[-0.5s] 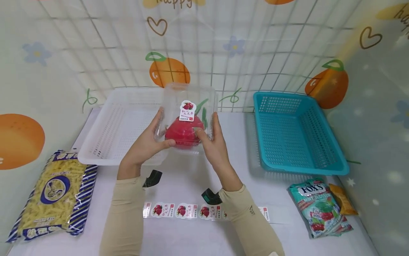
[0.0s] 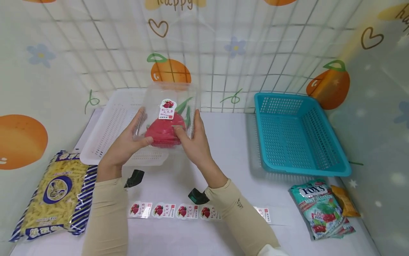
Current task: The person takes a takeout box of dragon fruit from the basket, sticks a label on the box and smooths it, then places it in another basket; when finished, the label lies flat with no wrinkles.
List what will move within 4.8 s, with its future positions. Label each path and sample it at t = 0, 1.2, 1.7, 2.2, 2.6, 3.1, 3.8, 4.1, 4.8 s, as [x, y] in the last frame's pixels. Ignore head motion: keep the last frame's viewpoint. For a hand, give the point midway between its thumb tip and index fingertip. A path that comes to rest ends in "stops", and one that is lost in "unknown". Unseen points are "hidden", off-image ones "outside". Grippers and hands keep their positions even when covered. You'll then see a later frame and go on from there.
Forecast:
clear plastic takeout box of dragon fruit: [169, 116] [135, 117] [131, 116] [133, 115] [136, 115] [137, 117] [137, 120] stops
left hand: [149, 123] [112, 118] [108, 115] [112, 114] [114, 115] [115, 116] [116, 119] [117, 119] unknown
right hand: [186, 117] [150, 116] [146, 114] [146, 114] [148, 115] [148, 116] [149, 119] stops

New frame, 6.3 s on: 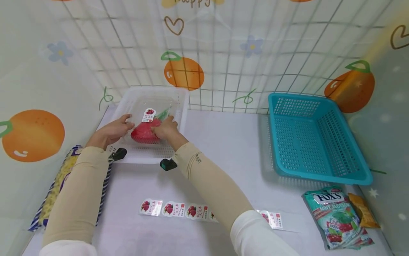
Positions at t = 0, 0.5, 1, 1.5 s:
right hand: [162, 122] [162, 122] [161, 122] [161, 112]

